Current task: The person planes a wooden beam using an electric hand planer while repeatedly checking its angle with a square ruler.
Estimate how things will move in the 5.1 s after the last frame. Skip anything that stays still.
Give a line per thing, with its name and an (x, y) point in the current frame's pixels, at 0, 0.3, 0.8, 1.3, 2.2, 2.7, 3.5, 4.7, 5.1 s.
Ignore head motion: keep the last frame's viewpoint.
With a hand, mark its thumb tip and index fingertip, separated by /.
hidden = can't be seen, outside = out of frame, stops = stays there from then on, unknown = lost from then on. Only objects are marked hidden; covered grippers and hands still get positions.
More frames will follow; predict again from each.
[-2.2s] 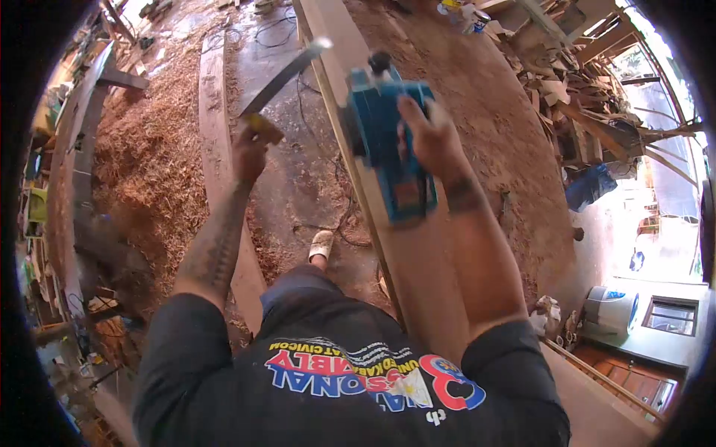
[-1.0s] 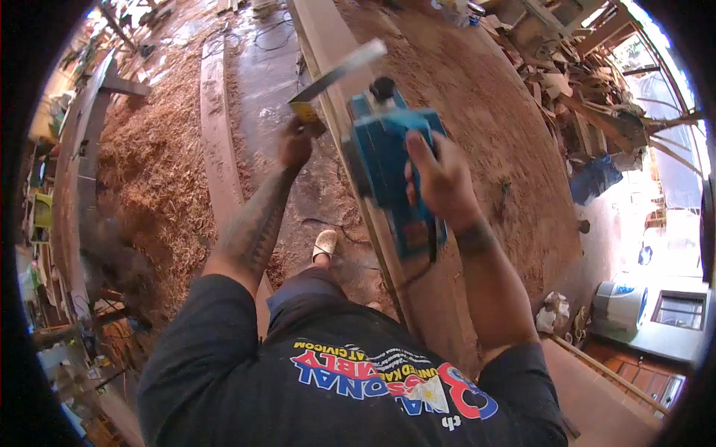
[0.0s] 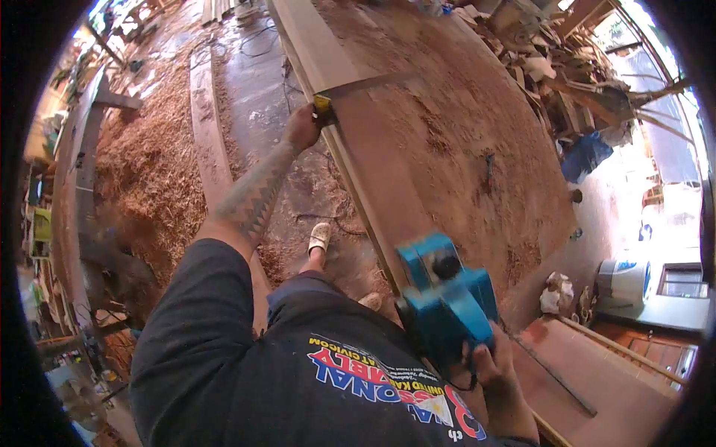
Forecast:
teal electric hand planer: (447, 307) (452, 322) (349, 127) (307, 34) (466, 372) (404, 229) (320, 58) (459, 356) (382, 189)
metal try square with yellow handle: (347, 91) (348, 88) (270, 89) (223, 125) (351, 98) (338, 91) (225, 199) (367, 123) (270, 127)
left hand: (327, 115)/(326, 108) (327, 115)/(324, 109) (273, 123)/(274, 121) (227, 157)/(228, 157) (333, 125)/(331, 117) (318, 127)/(313, 120) (232, 222)/(227, 219) (340, 151)/(341, 145) (278, 161)/(281, 161)
right hand: (477, 349)/(470, 332) (475, 371)/(469, 353) (356, 99)/(361, 122) outside (485, 415)/(480, 400) (419, 228)/(419, 240) (307, 20)/(314, 34) (471, 396)/(471, 380) (387, 159)/(390, 179)

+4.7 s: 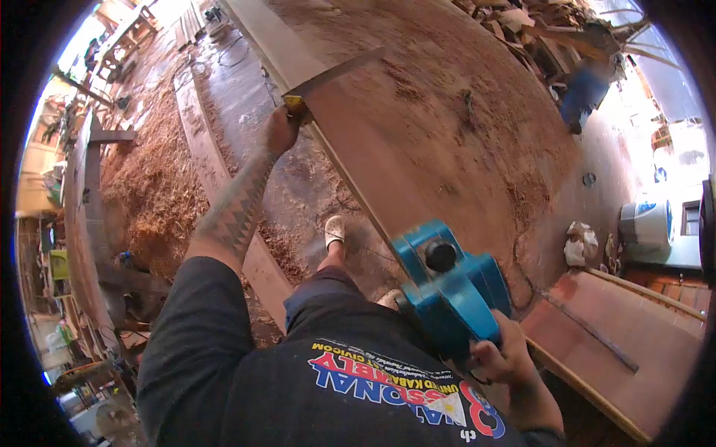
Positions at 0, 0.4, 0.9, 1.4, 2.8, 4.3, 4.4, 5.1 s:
teal electric hand planer: (452, 296) (311, 114) (257, 30) (376, 193) (263, 37) (297, 114) (280, 85) (249, 25)
metal try square with yellow handle: (320, 82) (237, 110) (217, 186) (290, 106) (216, 194) (244, 99) (231, 127) (212, 181)
left hand: (299, 112)/(302, 108) (248, 137)/(253, 138) (224, 208)/(224, 209) (279, 138)/(280, 131) (228, 217)/(228, 216) (253, 126)/(255, 127) (244, 158)/(243, 157) (221, 197)/(225, 197)
right hand: (472, 345)/(475, 328) (305, 84)/(320, 106) (232, 7)/(245, 16) (394, 187)/(399, 199) (242, 6)/(256, 23) (296, 85)/(312, 106) (272, 52)/(290, 72) outside/(244, 12)

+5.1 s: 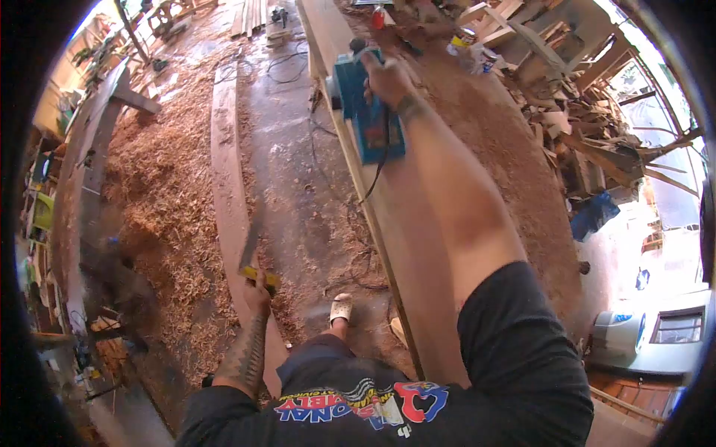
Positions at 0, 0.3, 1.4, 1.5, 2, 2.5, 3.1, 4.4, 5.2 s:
teal electric hand planer: (367, 103) (438, 279) (481, 427) (480, 426) (478, 416) (438, 260) (395, 152) (411, 158) (433, 223)
metal try square with yellow handle: (251, 248) (320, 126) (411, 207) (414, 202) (419, 209) (302, 210) (263, 172) (277, 216) (316, 103)
left hand: (259, 272)/(261, 269) (321, 212)/(325, 189) (384, 237)/(378, 222) (383, 229)/(380, 215) (396, 231)/(390, 222) (312, 244)/(306, 241) (264, 212)/(258, 208) (286, 242)/(283, 241) (301, 132)/(298, 125)
right hand: (363, 55)/(366, 78) (460, 276)/(454, 280) (493, 446)/(486, 431) (492, 446)/(485, 431) (488, 438)/(483, 427) (449, 232)/(444, 247) (401, 101)/(398, 124) (418, 113)/(413, 140) (455, 221)/(451, 234)

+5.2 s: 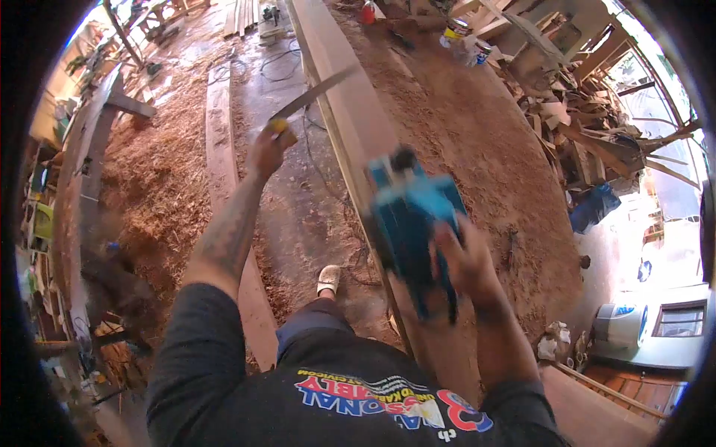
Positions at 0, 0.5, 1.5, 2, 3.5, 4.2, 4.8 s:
teal electric hand planer: (416, 226) (460, 335) (331, 40) (407, 222) (424, 274) (471, 433) outside
metal try square with yellow handle: (301, 103) (354, 78) (250, 284) (245, 186) (283, 280) (419, 286) (432, 281)
left hand: (288, 134)/(285, 126) (331, 98)/(328, 92) (251, 294)/(239, 290) (254, 226)/(251, 220) (289, 311)/(287, 306) (388, 311)/(388, 297) (403, 308)/(401, 297)
right hand: (438, 223)/(435, 236) (480, 380)/(474, 368) (322, 0)/(327, 12) (412, 171)/(410, 185) (435, 226)/(426, 239) (490, 440)/(481, 429) outside

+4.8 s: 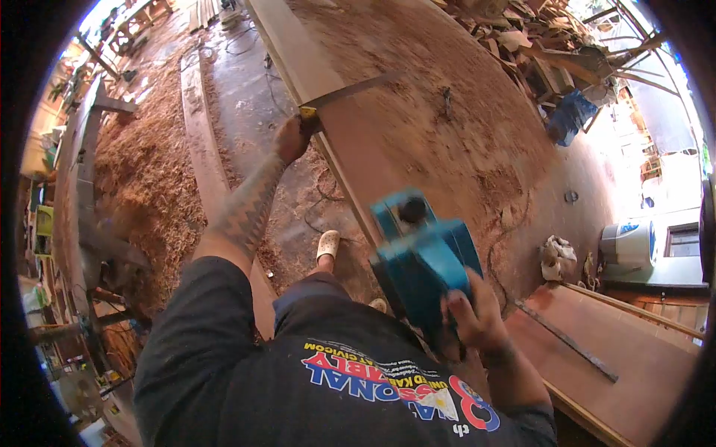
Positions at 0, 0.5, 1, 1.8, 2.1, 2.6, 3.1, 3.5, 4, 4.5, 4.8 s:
teal electric hand planer: (427, 268) (295, 63) (322, 117) (415, 249) (323, 114) (276, 27) (314, 92) (441, 307) (463, 362) (463, 379) (423, 374)
metal try square with yellow handle: (336, 96) (231, 144) (254, 97) (327, 79) (287, 79) (231, 220) (221, 171) (405, 126) (543, 272) (487, 308) hidden
left hand: (314, 124)/(313, 119) (236, 172)/(240, 173) (253, 126)/(250, 121) (304, 106)/(302, 102) (278, 105)/(279, 101) (237, 230)/(232, 232) (222, 194)/(222, 191) (378, 211)/(382, 182) (502, 278)/(502, 272) (440, 349)/(432, 297) unknown
right hand: (450, 292)/(447, 289) (281, 20)/(290, 44) (327, 83)/(333, 107) (437, 281)/(436, 273) (330, 90)/(338, 112) outside/(271, 5) (316, 56)/(323, 78) (469, 319)/(464, 320) (469, 377)/(479, 350) (473, 397)/(475, 380) (453, 424)/(458, 404)

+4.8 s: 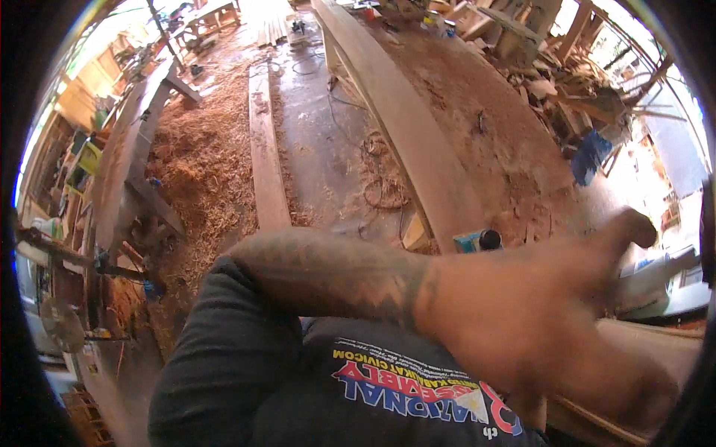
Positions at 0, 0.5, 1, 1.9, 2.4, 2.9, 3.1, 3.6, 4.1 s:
teal electric hand planer: (474, 242) (440, 345) (449, 420) (412, 400) (412, 399) (408, 398) (408, 398) (446, 414) (537, 439)
metal try square with yellow handle: (649, 279) outside (368, 301) (353, 373) (349, 373) (347, 371) (347, 371) (353, 345) (422, 188)
left hand: (608, 388)/(632, 250) outside/(473, 426) (354, 349)/(363, 312) (349, 393)/(342, 381) (344, 394)/(337, 381) (342, 393)/(335, 381) (342, 394)/(334, 381) (348, 352)/(336, 339) (401, 207)/(392, 195)
right hand: (505, 301)/(505, 290) (444, 382)/(453, 367) (447, 429)/(455, 418) (419, 396)/(417, 393) (417, 394)/(415, 391) (411, 392)/(409, 390) (411, 391)/(411, 390) (442, 415)/(446, 411) outside

